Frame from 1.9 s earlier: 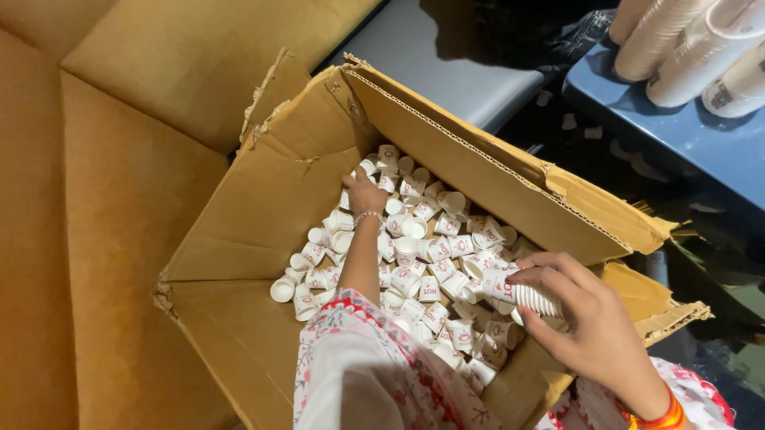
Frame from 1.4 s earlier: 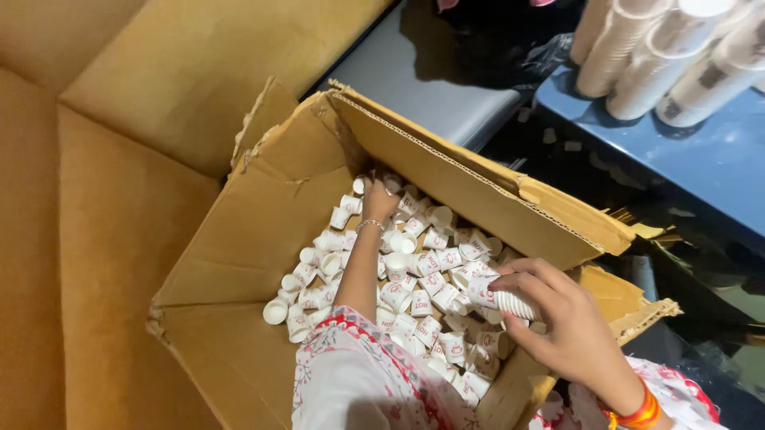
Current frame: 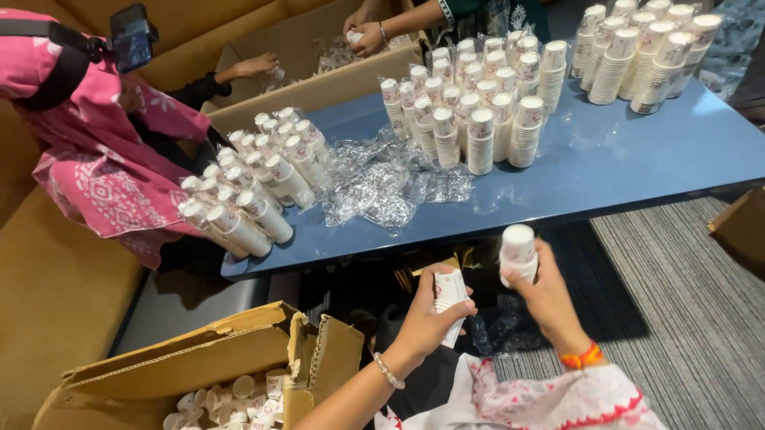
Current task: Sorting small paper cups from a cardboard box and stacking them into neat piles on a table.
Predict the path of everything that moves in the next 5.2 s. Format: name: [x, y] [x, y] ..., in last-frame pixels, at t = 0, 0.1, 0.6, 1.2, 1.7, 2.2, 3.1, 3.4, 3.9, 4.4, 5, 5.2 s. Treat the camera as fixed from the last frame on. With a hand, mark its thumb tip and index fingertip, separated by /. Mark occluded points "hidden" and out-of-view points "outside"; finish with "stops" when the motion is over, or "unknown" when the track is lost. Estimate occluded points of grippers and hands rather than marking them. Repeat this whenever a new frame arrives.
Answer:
tall stack of paper cups: [518, 254] [533, 213] [515, 192] [515, 192] [515, 192] [527, 193] hidden hidden hidden hidden hidden hidden
short stack of paper cups: [451, 306] [442, 310] [444, 305] [447, 328] [446, 300] hidden hidden hidden hidden hidden hidden hidden
left hand: [471, 307]/[453, 274] [462, 306]/[446, 277] [462, 305]/[446, 271] [463, 303]/[436, 281] [425, 272]/[442, 269] [454, 291]/[465, 287] outside outside outside [216, 375]/[226, 368] outside outside
right hand: [502, 271]/[515, 246] [511, 230]/[533, 209] [503, 260]/[519, 238] [532, 168]/[562, 144] [438, 324]/[437, 295] [520, 186]/[540, 159] [262, 404]/[245, 406] [253, 420]/[250, 413] [254, 419]/[248, 415] [223, 424]/[203, 384] [239, 418]/[205, 389] [230, 426]/[201, 393]

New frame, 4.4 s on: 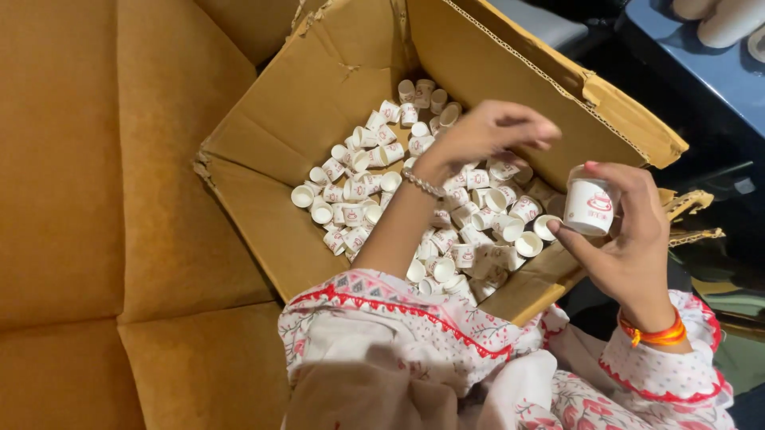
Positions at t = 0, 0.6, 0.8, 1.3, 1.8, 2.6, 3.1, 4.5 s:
few nested paper cups: [589, 204] [570, 210] [578, 212] [634, 214] outside hidden hidden hidden
handful of loose paper cups: hidden hidden [406, 180] [441, 103] outside outside outside outside
left hand: [537, 137]/[539, 136] [421, 192]/[407, 170] [413, 192]/[402, 175] [447, 93]/[452, 87] outside outside outside outside
right hand: [550, 226]/[590, 169] [559, 232]/[574, 172] [553, 235]/[576, 176] [618, 237]/[635, 197] outside outside outside outside

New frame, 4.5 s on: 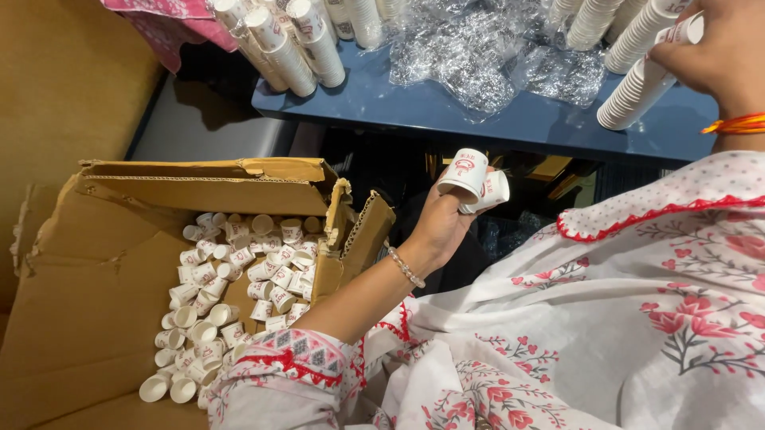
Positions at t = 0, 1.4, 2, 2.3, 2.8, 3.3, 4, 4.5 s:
tall stack of paper cups: [633, 92] [633, 92] [631, 61] [638, 68] [599, 71] [608, 68] stops
handful of loose paper cups: [473, 182] [459, 180] [475, 194] [470, 195] [473, 187] [248, 242] hidden hidden
clear plastic sleeve: hidden hidden hidden hidden hidden hidden [506, 52] [663, 177]
left hand: [471, 194]/[482, 164] [458, 173]/[475, 144] [477, 181]/[484, 161] [472, 177]/[477, 166] [474, 174]/[477, 161] [260, 238]/[241, 224] [408, 95]/[379, 47] [628, 135]/[620, 142]
right hand: [665, 60]/[685, 36] [473, 218]/[477, 168] [638, 36]/[674, 16] [631, 47]/[678, 23] [561, 113]/[599, 90] [506, 135]/[508, 129] [602, 95]/[619, 89] [644, 108]/[658, 92]

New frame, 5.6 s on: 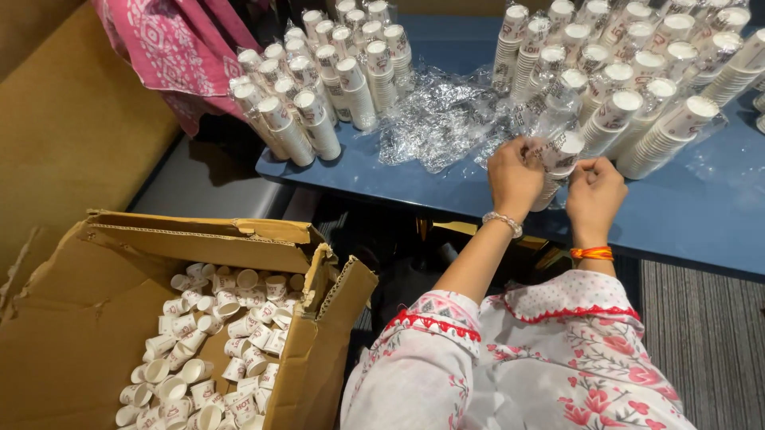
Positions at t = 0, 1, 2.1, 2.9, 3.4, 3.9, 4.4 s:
tall stack of paper cups: [553, 170] [445, 331] [384, 406] [366, 428] outside outside outside
clear plastic sleeve: [555, 143] [450, 345] [394, 389] [395, 406] [390, 417] outside [366, 421]
left hand: [533, 155]/[535, 143] [402, 308]/[397, 298] [376, 394]/[383, 383] [365, 395]/[368, 403] [358, 406]/[359, 410] [346, 420]/[338, 429] [350, 420]/[353, 414]
right hand: [577, 165]/[576, 168] [442, 292]/[446, 285] [420, 394]/[405, 389] [404, 387]/[420, 386] [396, 389]/[409, 392] outside outside

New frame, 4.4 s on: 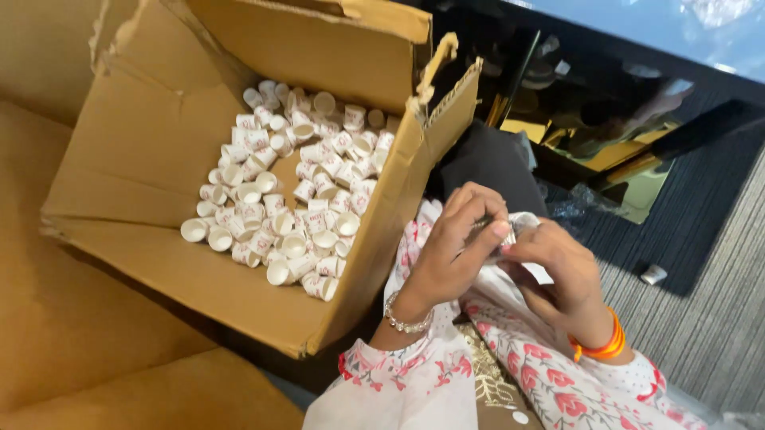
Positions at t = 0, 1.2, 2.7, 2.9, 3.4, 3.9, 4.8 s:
stack of printed paper cups: hidden hidden [330, 96] [358, 93] [332, 105] [344, 86] [337, 77]
left hand: [507, 223]/[505, 221] [243, 182]/[200, 151] [305, 92]/[317, 94] [326, 176]/[307, 168] [335, 113]/[309, 103] [344, 109]/[346, 94] [321, 81]/[337, 82]
right hand: [504, 261]/[512, 245] [657, 71]/[666, 58] [317, 109]/[315, 83] [352, 88]/[342, 76] [328, 106]/[319, 89] [334, 96]/[335, 65] [331, 86]/[328, 62]

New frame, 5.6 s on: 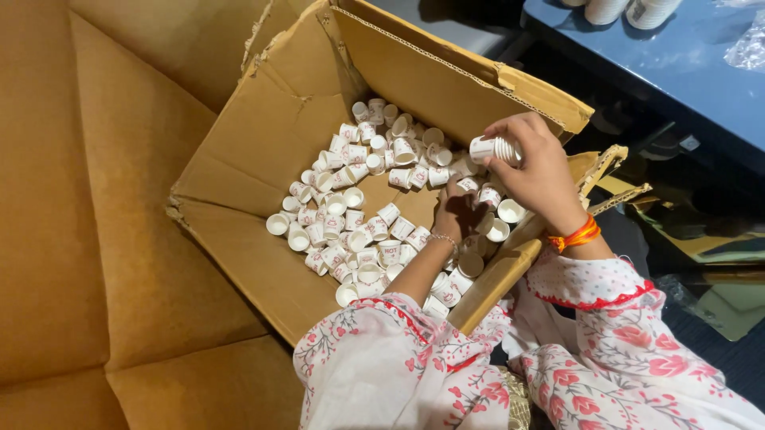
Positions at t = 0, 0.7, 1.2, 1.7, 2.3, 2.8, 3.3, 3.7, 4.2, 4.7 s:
stack of printed paper cups: [495, 150] [491, 160] [492, 144] [509, 158] [502, 138] [488, 153] [495, 159] [512, 151] [557, 274] [650, 374]
left hand: [487, 205]/[475, 196] [475, 130]/[471, 119] [455, 97]/[485, 103] [476, 185]/[468, 173] [464, 131]/[465, 122] [449, 99]/[461, 114] [479, 232]/[473, 212] [459, 182]/[460, 177] [485, 259]/[490, 230] [599, 327]/[593, 268]
right hand: [488, 161]/[492, 133] [481, 176]/[485, 147] [482, 167]/[492, 128] [502, 172]/[503, 141] [504, 144]/[510, 129] [480, 164]/[490, 134] [485, 168]/[494, 141] [498, 162]/[518, 137] [550, 287]/[570, 247] [606, 391]/[633, 349]

